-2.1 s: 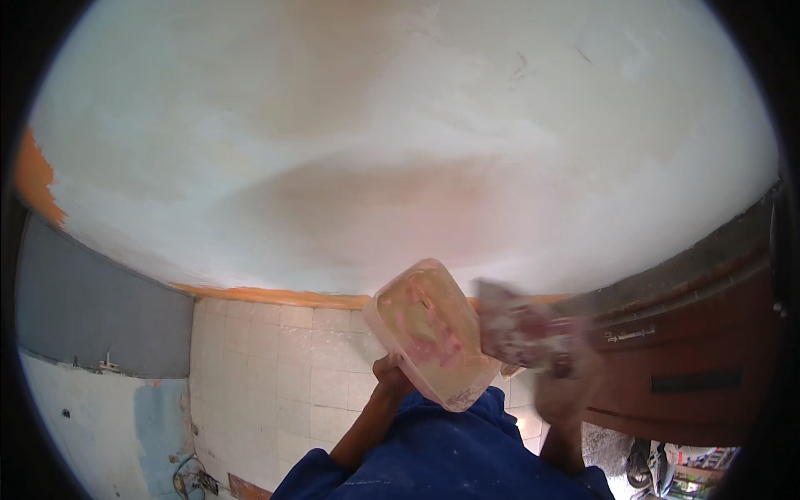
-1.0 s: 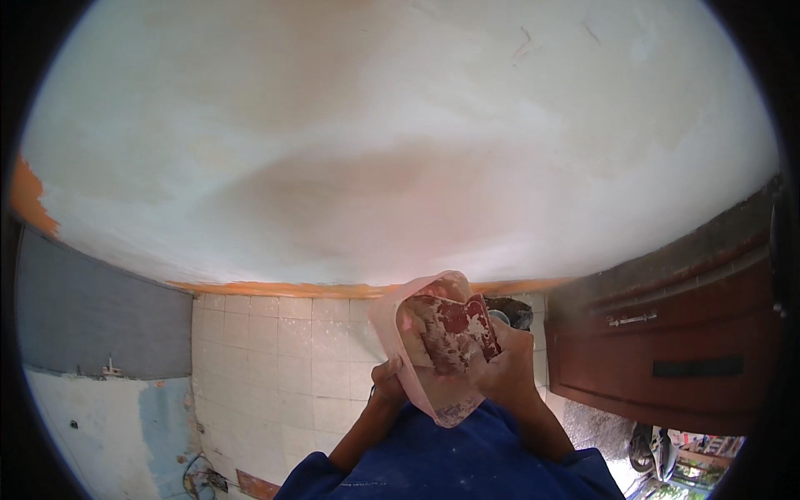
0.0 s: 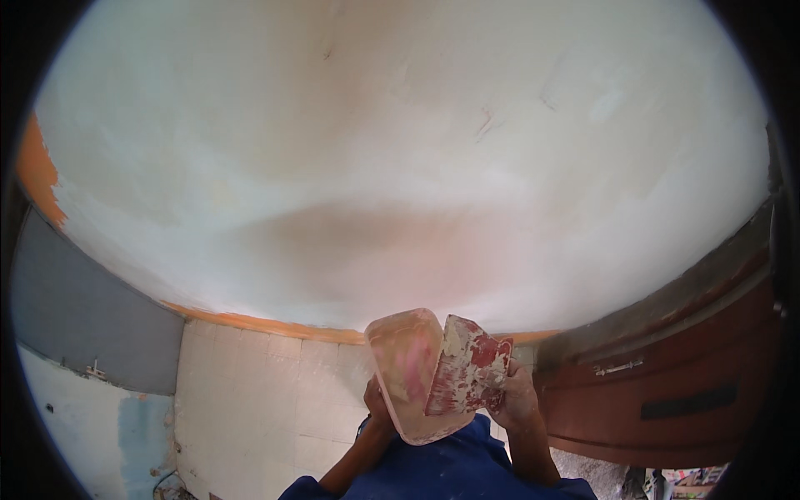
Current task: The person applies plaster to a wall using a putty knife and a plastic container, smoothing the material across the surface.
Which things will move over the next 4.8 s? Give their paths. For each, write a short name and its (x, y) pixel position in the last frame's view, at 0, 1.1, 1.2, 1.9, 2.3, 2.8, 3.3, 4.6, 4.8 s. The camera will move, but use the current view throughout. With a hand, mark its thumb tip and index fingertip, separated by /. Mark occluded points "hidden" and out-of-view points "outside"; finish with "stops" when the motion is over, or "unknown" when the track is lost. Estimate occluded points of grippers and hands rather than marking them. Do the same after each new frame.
translucent pink plastic container: (418, 375) (400, 371) (398, 371) (400, 300) (399, 296) (392, 290) (383, 299) (377, 296) (376, 291)
red putty knife: (470, 369) (454, 346) (452, 342) (483, 209) (504, 202) (485, 208) (401, 194) (374, 71) (455, 114)
left hand: (401, 367)/(403, 353) (378, 382)/(380, 361) (369, 382)/(380, 358) (400, 335)/(388, 303) (412, 327)/(397, 294) (404, 321)/(387, 290) (401, 324)/(383, 293) (388, 331)/(370, 295) (388, 329)/(370, 292)
right hand: (487, 374)/(479, 358) (477, 356)/(467, 340) (476, 353)/(466, 336) (503, 236)/(505, 209) (488, 226)/(494, 214) (493, 226)/(486, 207) (439, 183)/(429, 164) (407, 39)/(401, 45) (507, 112)/(481, 85)

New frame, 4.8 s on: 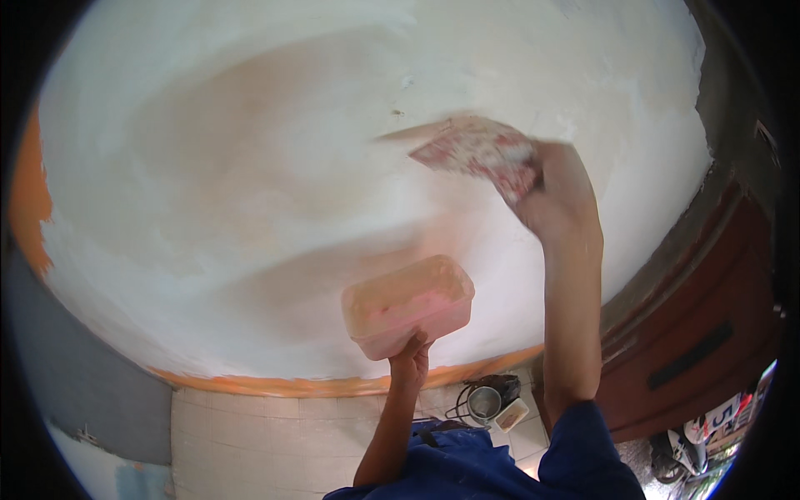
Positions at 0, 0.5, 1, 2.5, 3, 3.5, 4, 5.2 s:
red putty knife: (481, 152) (511, 148) (440, 180) (462, 140) (424, 228) (454, 156) (457, 135) (442, 197)
right hand: (511, 148)/(493, 134) (513, 175)/(514, 149) (446, 210)/(440, 183) (454, 180)/(461, 154) (421, 249)/(420, 232) (452, 181)/(452, 175) (460, 176)/(458, 151) (433, 216)/(431, 210)

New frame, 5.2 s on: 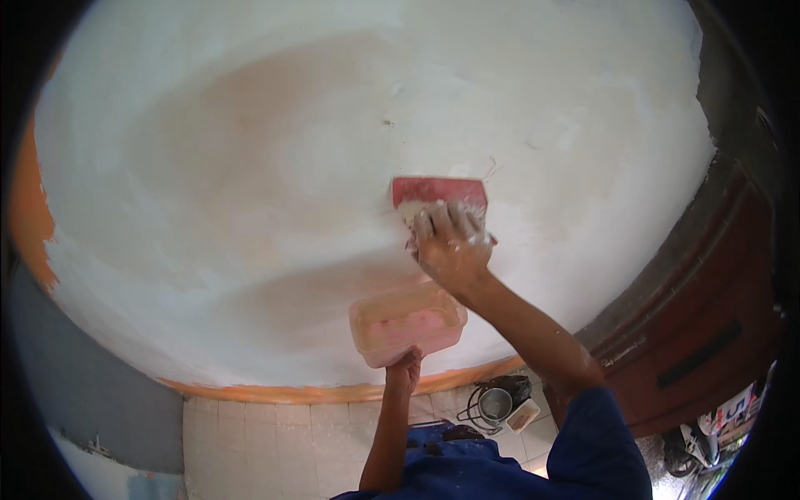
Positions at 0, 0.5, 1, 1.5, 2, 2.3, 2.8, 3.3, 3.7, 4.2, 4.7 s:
red putty knife: (439, 207) (449, 169) (421, 260) (459, 135) (459, 177) (442, 158) (417, 264) (408, 247) (450, 145) (466, 155) (415, 265)
right hand: (430, 227)/(427, 221) (446, 205)/(438, 179) (434, 271)/(427, 260) (441, 164)/(446, 149) (468, 212)/(462, 204) (431, 198)/(424, 173) (423, 279)/(417, 264) (401, 275)/(396, 261) (446, 185)/(441, 166) (462, 199)/(460, 181) (426, 275)/(415, 266)

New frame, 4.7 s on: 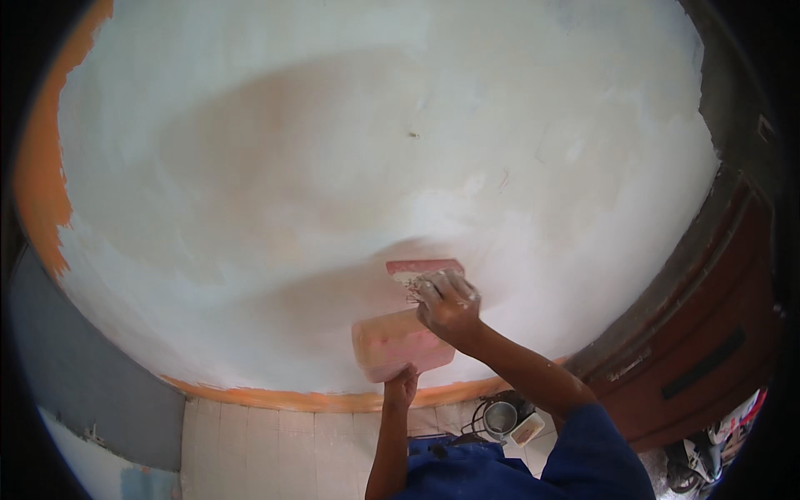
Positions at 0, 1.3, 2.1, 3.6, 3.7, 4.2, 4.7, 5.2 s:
red putty knife: (424, 279) (462, 112) (456, 132) (450, 244) (443, 258) (450, 201) (390, 213) (423, 221)
right hand: (435, 289)/(424, 279) (471, 153)/(453, 126) (464, 163)/(447, 144) (455, 280)/(442, 264) (450, 292)/(438, 277) (451, 241)/(439, 216) (392, 253)/(382, 224) (430, 272)/(418, 242)

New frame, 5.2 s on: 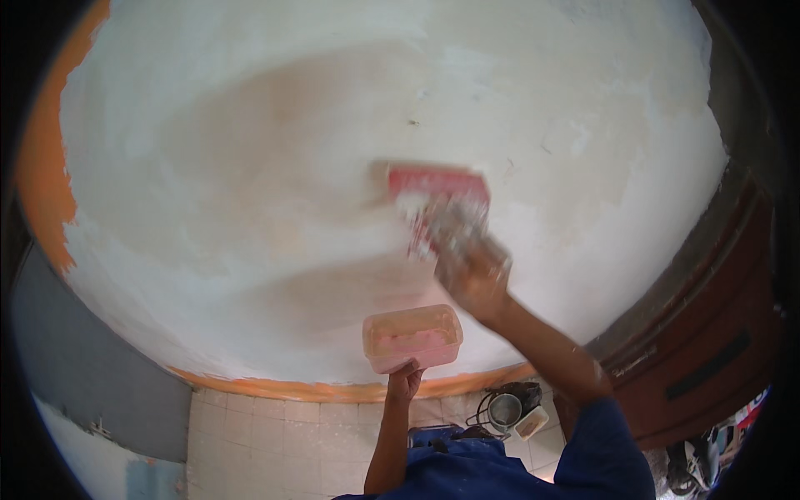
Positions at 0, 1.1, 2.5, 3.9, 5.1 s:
translucent pink plastic container: (412, 339) (412, 337) (413, 338) (408, 298) (426, 335)
red putty knife: (439, 205) (452, 252) (475, 104) (461, 182) (485, 297)
left hand: (415, 363)/(405, 339) (415, 362)/(405, 338) (416, 366)/(406, 339) (409, 330)/(399, 301) (405, 358)/(424, 316)
right hand: (445, 257)/(434, 226) (468, 284)/(449, 268) (505, 150)/(479, 113) (469, 211)/(460, 179) (510, 304)/(502, 293)

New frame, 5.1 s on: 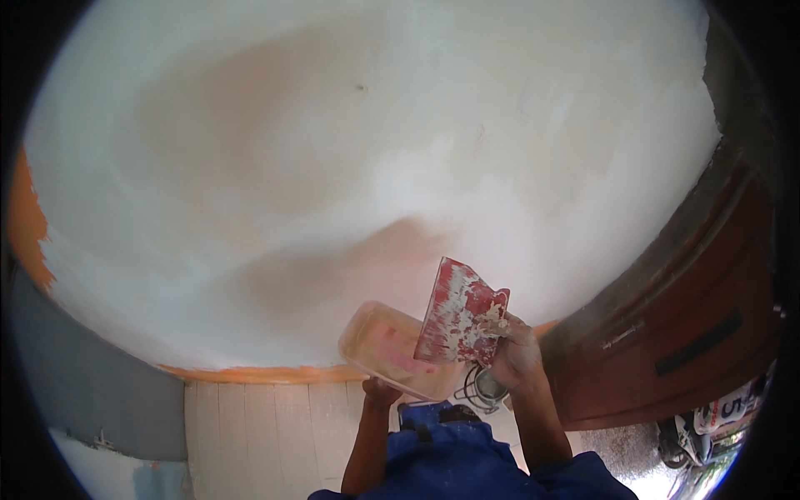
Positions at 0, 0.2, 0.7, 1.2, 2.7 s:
translucent pink plastic container: (398, 351) (399, 358) (420, 398) (436, 400) (454, 398)
red putty knife: (460, 315) (476, 341) (435, 408) (444, 408) (467, 399)
left hand: (376, 378)/(394, 328) (386, 374)/(392, 348) (369, 397)/(389, 374) (382, 402)/(408, 376) (396, 393)/(426, 371)
right hand: (489, 325)/(479, 310) (494, 340)/(488, 327) (453, 415)/(454, 394) (459, 425)/(458, 406) (483, 388)/(477, 384)

